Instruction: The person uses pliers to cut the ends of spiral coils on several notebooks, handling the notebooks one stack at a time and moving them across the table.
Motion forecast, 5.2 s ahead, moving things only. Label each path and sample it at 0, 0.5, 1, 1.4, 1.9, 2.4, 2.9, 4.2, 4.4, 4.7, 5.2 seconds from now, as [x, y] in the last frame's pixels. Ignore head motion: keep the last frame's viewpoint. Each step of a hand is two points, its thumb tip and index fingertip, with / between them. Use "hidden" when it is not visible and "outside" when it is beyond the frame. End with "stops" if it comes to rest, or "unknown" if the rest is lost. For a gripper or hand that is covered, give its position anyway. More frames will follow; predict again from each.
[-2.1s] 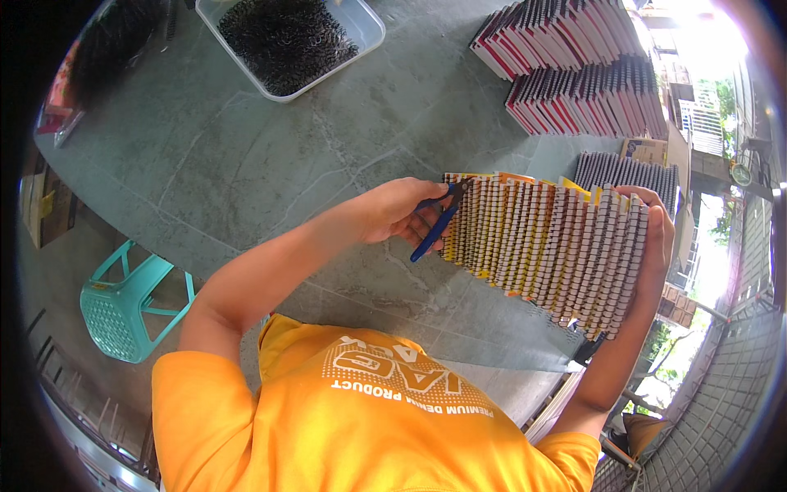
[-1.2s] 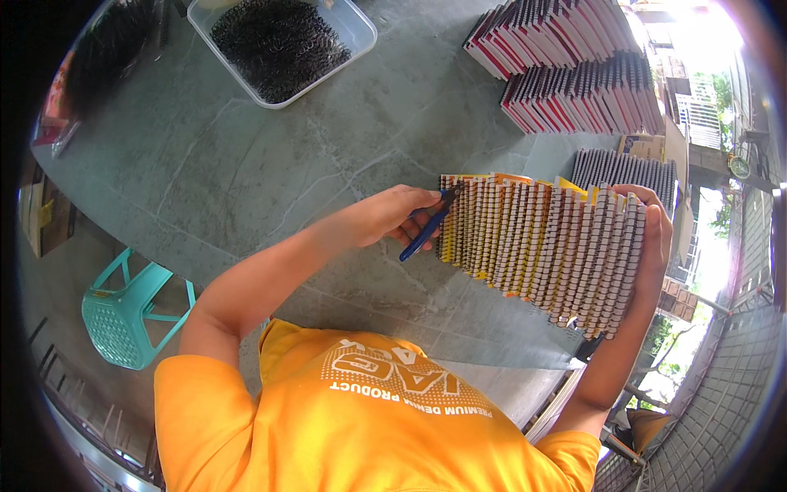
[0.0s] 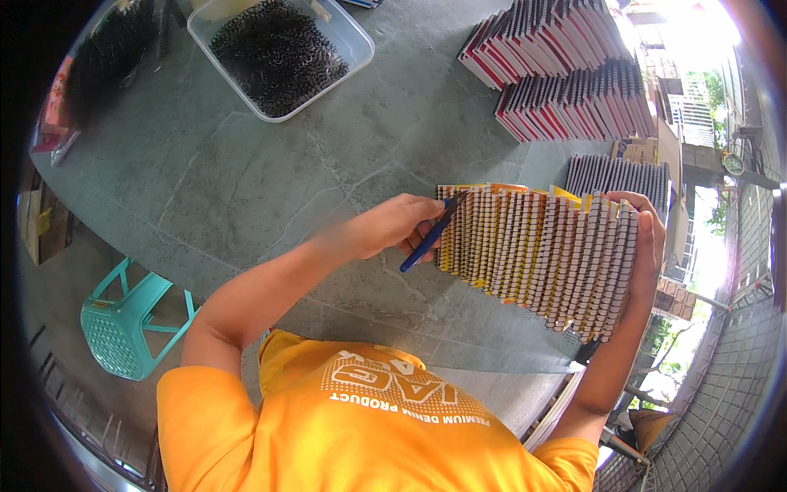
blue-handled pliers: [437, 226] [454, 202] [446, 228] [442, 220] [451, 216] [459, 203] [454, 232] [472, 204] [466, 207] [454, 215] [473, 217]
left hand: [439, 205]/[444, 226] [447, 213]/[434, 202] [452, 206]/[452, 233] [447, 206]/[446, 219] [450, 189]/[458, 220] [462, 212]/[457, 210] [456, 205]/[461, 237] [472, 211]/[456, 202] [459, 215]/[445, 224] [456, 213]/[444, 228] [473, 224]/[464, 233]

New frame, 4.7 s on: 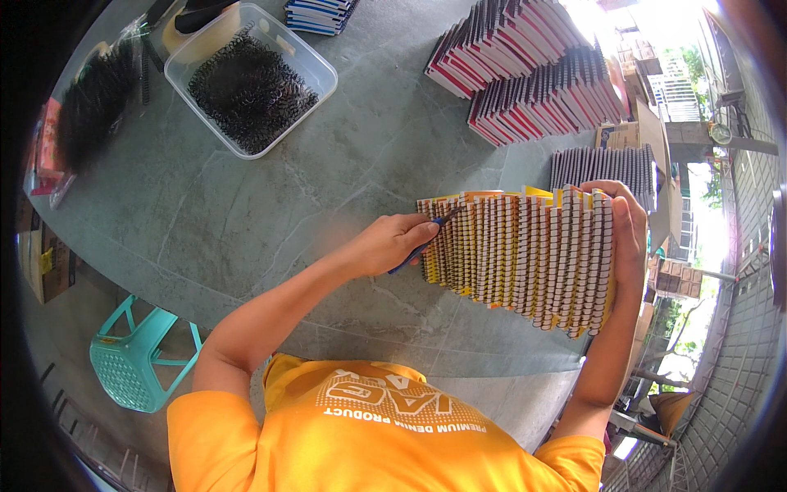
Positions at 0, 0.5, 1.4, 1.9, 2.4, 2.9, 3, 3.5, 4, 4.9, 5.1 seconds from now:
blue-handled pliers: [434, 228] [453, 226] [449, 232] [453, 237] [452, 230] [469, 212] [463, 231] [473, 216] [524, 185] [474, 231] [496, 211]
left hand: [435, 225]/[427, 241] [453, 234]/[447, 243] [458, 212]/[463, 238] [456, 207]/[461, 239] [458, 212]/[456, 232] [472, 215]/[457, 224] [467, 208]/[467, 240] [473, 227]/[452, 216] [538, 232]/[520, 182] [493, 216]/[480, 226] [488, 214]/[461, 225]
right hand: [623, 196]/[588, 195] [619, 197]/[588, 197] [623, 197]/[587, 197] [624, 199]/[588, 198] [621, 198]/[589, 198] [621, 197]/[588, 198] [620, 197]/[587, 198] [652, 193]/[605, 179] [634, 214]/[591, 203] [609, 182]/[587, 200] [611, 184]/[587, 199]

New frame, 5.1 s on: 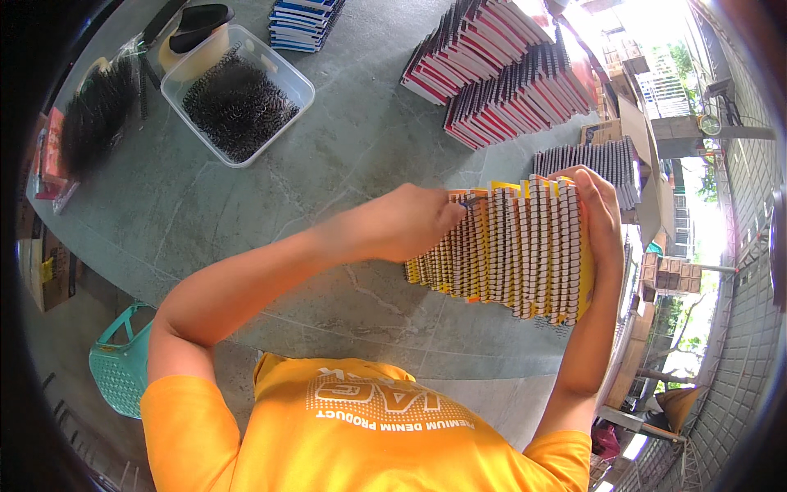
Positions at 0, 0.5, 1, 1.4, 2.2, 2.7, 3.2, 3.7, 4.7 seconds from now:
blue-handled pliers: [466, 205] [472, 203] [473, 200] [468, 230] [459, 235] [485, 218] [476, 243] [489, 214] [487, 226]
left hand: [457, 208]/[434, 222] [470, 204]/[451, 210] [481, 210]/[453, 198] [478, 193]/[479, 237] [478, 212]/[472, 234] [489, 228]/[463, 220] [496, 217]/[486, 242] [499, 174]/[497, 219] [511, 202]/[497, 226]

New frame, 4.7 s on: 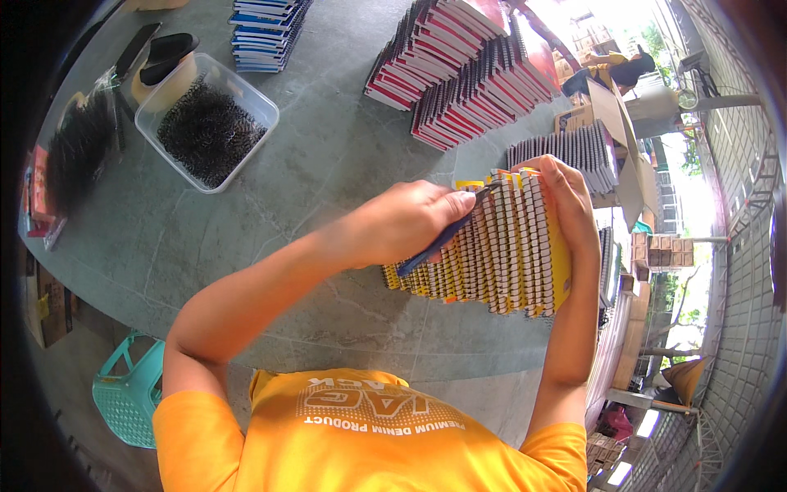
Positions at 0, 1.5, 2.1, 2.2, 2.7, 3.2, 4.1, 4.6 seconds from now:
blue-handled pliers: [453, 226] [299, 233] [283, 234] stops
stack of yellow notebooks: [484, 246] [478, 222] [422, 183] [418, 182] [408, 170] [357, 85] [348, 46] [348, 38]
left hand: [474, 201]/[465, 226] [315, 235]/[302, 204] [344, 200]/[334, 197] [351, 200]/[342, 196] [350, 167]/[361, 180] [317, 80]/[339, 99] [308, 49]/[325, 62] [283, 64]/[315, 79]
right hand: [542, 157]/[521, 176] [578, 180]/[536, 182] [499, 197]/[452, 187] [477, 213]/[435, 199] [435, 208]/[402, 193] [382, 117]/[359, 108] [373, 76]/[349, 75] [306, 135]/[353, 108]

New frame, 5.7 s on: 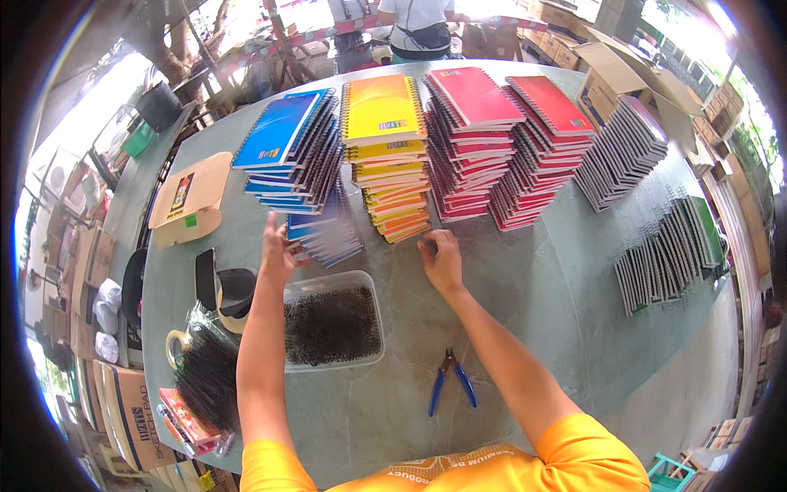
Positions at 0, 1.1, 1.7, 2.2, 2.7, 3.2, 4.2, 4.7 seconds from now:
stack of blue notebooks: [299, 170] [294, 183] [319, 167] [329, 192] stops
stack of green notebooks: [670, 253] [670, 253] [670, 253] [670, 253] [670, 253] [670, 253] [629, 279] [641, 284]
left hand: [271, 212]/[294, 220] [267, 168]/[285, 172] [304, 193]/[321, 192] [275, 201]/[283, 200] [365, 334]/[358, 324] [503, 312]/[489, 294] [575, 253]/[582, 240] [592, 242]/[602, 253]
right hand: [422, 244]/[428, 238] [436, 317]/[443, 308] [434, 319]/[444, 305] [440, 308]/[445, 301] unknown

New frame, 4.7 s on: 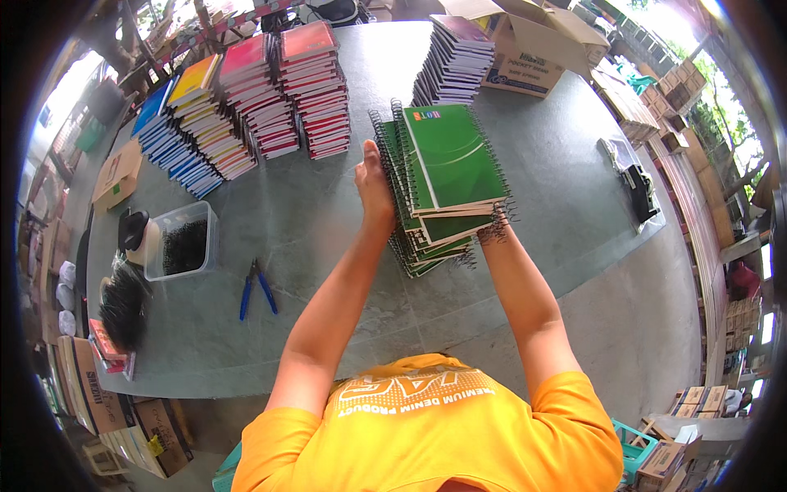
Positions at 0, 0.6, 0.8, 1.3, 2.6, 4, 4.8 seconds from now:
stack of green notebooks: [440, 184] [444, 186] [447, 184] [446, 192] [466, 196] [453, 193] [428, 203]
left hand: [363, 145]/[395, 159] [353, 154]/[346, 132] [353, 188]/[353, 177] [357, 161]/[393, 177] [387, 219]/[377, 208] [366, 201]/[360, 188] [286, 307]/[260, 277]
right hand: [484, 148]/[450, 144] [505, 119]/[465, 124] [490, 161]/[462, 151] [488, 173]/[462, 167] [497, 201]/[476, 193] [498, 172]/[469, 163] [418, 120]/[434, 73]

